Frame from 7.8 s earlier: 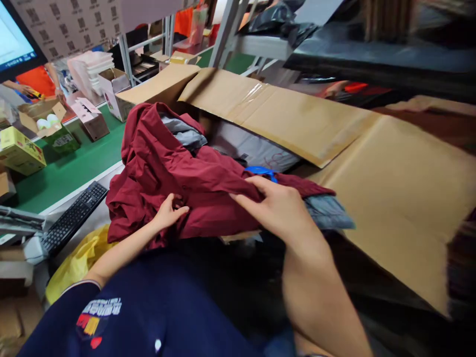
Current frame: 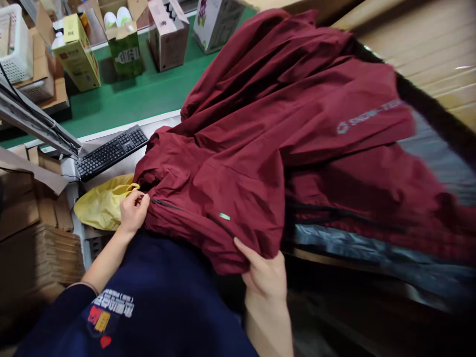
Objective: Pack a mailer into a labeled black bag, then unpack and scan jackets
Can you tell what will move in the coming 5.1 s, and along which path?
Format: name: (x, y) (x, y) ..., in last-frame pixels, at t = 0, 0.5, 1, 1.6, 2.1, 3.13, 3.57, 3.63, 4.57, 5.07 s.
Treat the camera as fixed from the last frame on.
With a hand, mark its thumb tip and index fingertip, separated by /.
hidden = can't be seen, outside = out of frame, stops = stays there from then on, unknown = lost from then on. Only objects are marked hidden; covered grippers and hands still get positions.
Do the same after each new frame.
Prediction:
maroon jacket: (260, 154) (255, 150) (245, 164) (223, 167) (259, 148) (236, 166) (282, 138) (270, 138) (247, 181) (243, 187)
left hand: (150, 197)/(150, 205) (176, 237)/(178, 241) (168, 255)/(165, 261) (159, 240)/(162, 247) (163, 226)/(171, 216) (106, 155)/(109, 153) (160, 150)/(154, 157) (147, 155)/(142, 163) (134, 147)/(133, 136) (215, 209)/(212, 204)
right hand: (226, 233)/(235, 220) (221, 238)/(238, 227) (187, 217)/(186, 220) (184, 221)/(189, 220) (167, 228)/(169, 238) (202, 100)/(196, 119) (145, 221)/(149, 216) (165, 205)/(163, 199) (272, 218)/(265, 212) (303, 255)/(278, 223)

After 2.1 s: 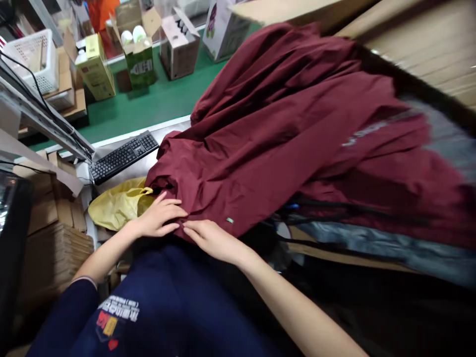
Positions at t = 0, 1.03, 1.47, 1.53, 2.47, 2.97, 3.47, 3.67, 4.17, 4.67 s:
maroon jacket: (271, 149) (251, 165) (293, 140) (281, 140) (260, 181) (257, 188) (252, 180) (249, 178) (242, 181) (238, 183)
left hand: (178, 226)/(186, 217) (126, 157)/(127, 156) (176, 152)/(169, 159) (164, 157)/(157, 165) (149, 151)/(147, 141) (230, 209)/(226, 205) (241, 183)/(234, 176) (238, 230)/(221, 218) (220, 219)/(225, 208) (232, 247)/(232, 246)
right hand: (183, 227)/(184, 239) (217, 106)/(210, 123) (163, 219)/(165, 215) (182, 204)/(178, 199) (288, 218)/(281, 213) (325, 252)/(295, 222) (253, 226)/(254, 214) (253, 223)/(252, 207) (255, 235)/(267, 214) (251, 247)/(268, 229)

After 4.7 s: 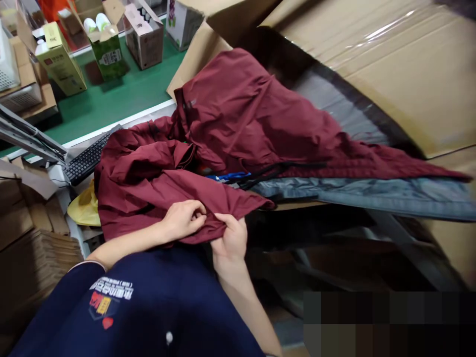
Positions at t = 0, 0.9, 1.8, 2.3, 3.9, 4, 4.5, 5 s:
maroon jacket: (201, 159) (200, 156) (198, 147) (200, 150) (193, 156) (194, 149) stops
small black packet with barcode label: hidden hidden hidden hidden (167, 163) (168, 158) (118, 142) (107, 141)
left hand: (203, 216)/(203, 215) (178, 198)/(181, 196) (199, 178)/(205, 179) (204, 191)/(210, 195) (155, 186)/(147, 177) (158, 192)/(156, 185) (123, 142)/(115, 145) (101, 146)/(100, 150)
right hand: (215, 210)/(228, 193) (219, 234)/(224, 215) (202, 224)/(197, 213) (201, 223)/(198, 223) (166, 168)/(164, 172) (171, 163)/(168, 168) (121, 144)/(126, 134) (114, 125)/(119, 135)

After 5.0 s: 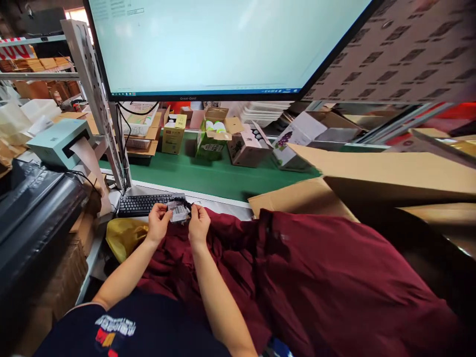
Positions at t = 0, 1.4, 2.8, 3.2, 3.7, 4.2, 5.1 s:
small black packet with barcode label: (178, 209) (177, 215) (182, 219) (183, 228) (177, 233) (179, 234) (185, 235)
left hand: (172, 211)/(167, 210) (172, 214)/(165, 199) (178, 219)/(173, 217) (171, 217)/(171, 221) (167, 222)/(166, 229) (166, 226)/(167, 229) (175, 238)/(170, 221)
right hand: (194, 204)/(190, 209) (178, 198)/(181, 207) (181, 217)/(182, 208) (193, 225)/(190, 231) (187, 224)/(184, 236) (176, 234)/(179, 232) (178, 236)/(179, 236)

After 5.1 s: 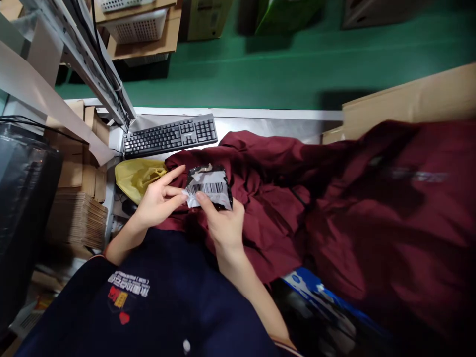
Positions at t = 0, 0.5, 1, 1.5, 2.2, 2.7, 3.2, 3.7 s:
small black packet with barcode label: (207, 187) (206, 189) (205, 190) (207, 190) (213, 188) (210, 188) (201, 192) (190, 191)
left hand: (192, 196)/(184, 166) (190, 193)/(185, 174) (190, 193)/(185, 188) (193, 191)/(186, 191) (196, 194)/(187, 194) (202, 202)/(187, 185) (197, 208)/(181, 203) (189, 202)/(177, 205)
right hand: (196, 191)/(199, 187) (194, 193)/(196, 190) (194, 194)/(196, 195) (195, 193)/(197, 189) (200, 192)/(202, 192) (198, 194)/(199, 196) (191, 199)/(191, 200) (180, 205)/(182, 203)

